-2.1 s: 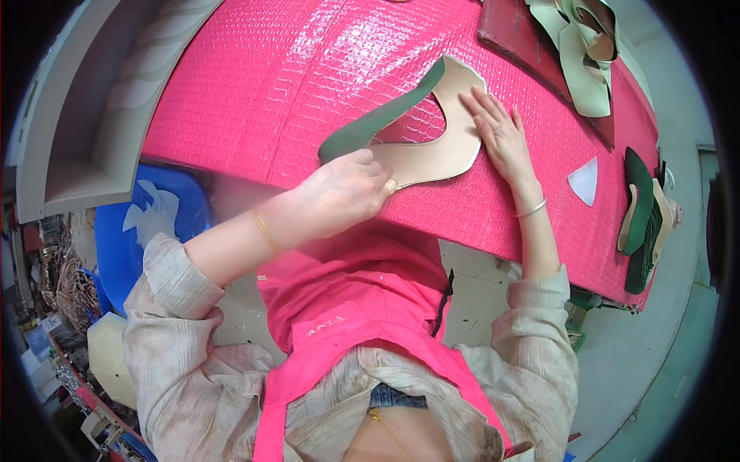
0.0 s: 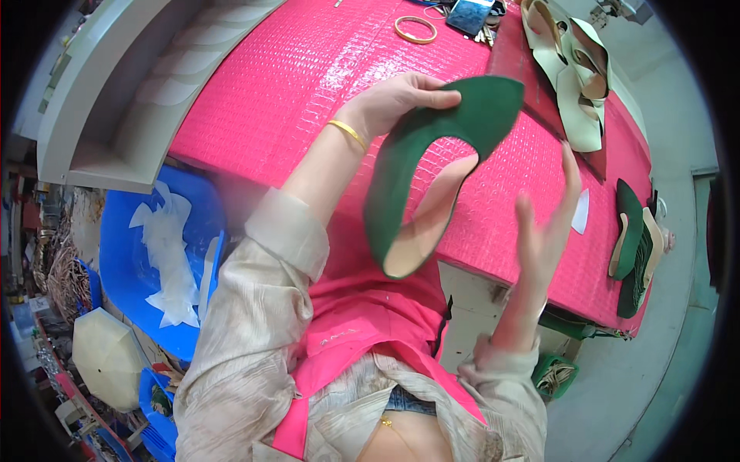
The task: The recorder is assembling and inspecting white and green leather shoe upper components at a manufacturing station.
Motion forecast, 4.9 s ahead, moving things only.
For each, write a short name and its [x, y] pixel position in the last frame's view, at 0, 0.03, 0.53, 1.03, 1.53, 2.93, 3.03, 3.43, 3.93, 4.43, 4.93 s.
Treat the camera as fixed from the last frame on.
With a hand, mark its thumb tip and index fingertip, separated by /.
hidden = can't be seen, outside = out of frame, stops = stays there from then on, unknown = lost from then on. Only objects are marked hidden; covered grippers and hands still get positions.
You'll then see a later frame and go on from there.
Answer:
green shoe upper with tan lining: [445, 144] [454, 146] [475, 186] [484, 179] [502, 135] [694, 190] [680, 218] [615, 231] [615, 231] hidden hidden
green shoe upper with tan lining: [626, 228] [626, 228] [626, 228] [626, 228] [626, 228] [626, 228] [626, 228] [654, 214] [625, 241] [623, 242] [620, 244]
bunch of white shoe uppers: [575, 75] [575, 75] [575, 75] [575, 75] [575, 75] [575, 75] [575, 75] [575, 75] [575, 75] [575, 75] [532, 83]
left hand: [453, 98]/[458, 108] [464, 105]/[468, 116] [458, 217]/[463, 210] [467, 184]/[460, 187] [452, 221]/[459, 194] [317, 182]/[324, 173] [350, 210]/[360, 198] [380, 215]/[392, 203] [386, 234]/[408, 222] [397, 224]/[424, 213] [518, 25]/[510, 50]
right hand: [494, 200]/[511, 168] [522, 166]/[543, 139] [494, 134]/[489, 129] [508, 135]/[504, 129] [563, 148]/[527, 103] [670, 206]/[672, 208] [655, 226]/[658, 224] [645, 239]/[643, 234] [603, 281]/[613, 269] [602, 56]/[625, 39] [597, 39]/[580, 15]

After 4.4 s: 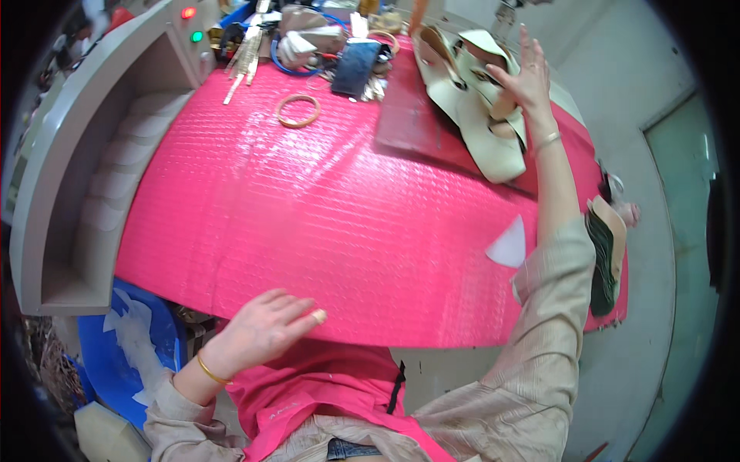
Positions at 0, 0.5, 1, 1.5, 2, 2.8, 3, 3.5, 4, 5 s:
green shoe upper with tan lining: hidden [479, 78] [598, 65] [575, 103] [569, 260] stops
white leather shoe upper: hidden [438, 38] [536, 47] [440, 143] [315, 273] [288, 275] [294, 282] [300, 309] [295, 310] [299, 304]
bunch of white shoe uppers: [476, 102] [432, 138] [434, 141] [424, 138] stops
white triangular reinforcement piece: [509, 245] [509, 245] [509, 245] [509, 245] [511, 234] [358, 245] [300, 226] [283, 280] [279, 278] [283, 274]
left hand: [297, 329]/[320, 314] [378, 76]/[386, 102] [419, 102]/[414, 104] [557, 151]/[557, 62] [289, 241]/[300, 221] [245, 218]/[237, 205] [279, 253]/[265, 233] [254, 284]/[256, 283] [255, 274]/[249, 280] [247, 315]/[252, 297]
right hand: [501, 60]/[523, 28] [485, 45]/[461, 24] [603, 41]/[594, 29] [600, 88]/[578, 74] [513, 241]/[530, 242] [372, 245]/[359, 245] [322, 219]/[314, 239] [304, 260]/[304, 274] [301, 264]/[306, 278] [341, 276]/[347, 263]

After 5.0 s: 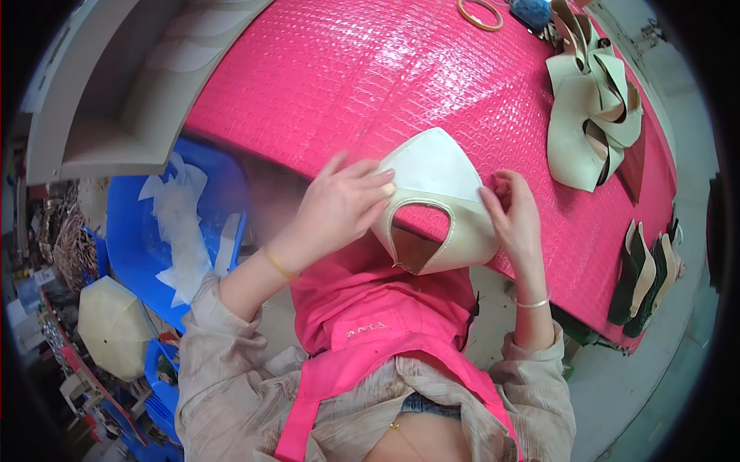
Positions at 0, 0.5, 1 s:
white leather shoe upper: [428, 206] [431, 81] [427, 104]
white triangular reinforcement piece: [434, 167] [445, 31] [441, 63]
left hand: [377, 203]/[390, 182] [225, 62]/[224, 53] [220, 52]/[217, 46]
right hand: [490, 192]/[497, 181] [493, 55]/[490, 50] [511, 100]/[505, 86]

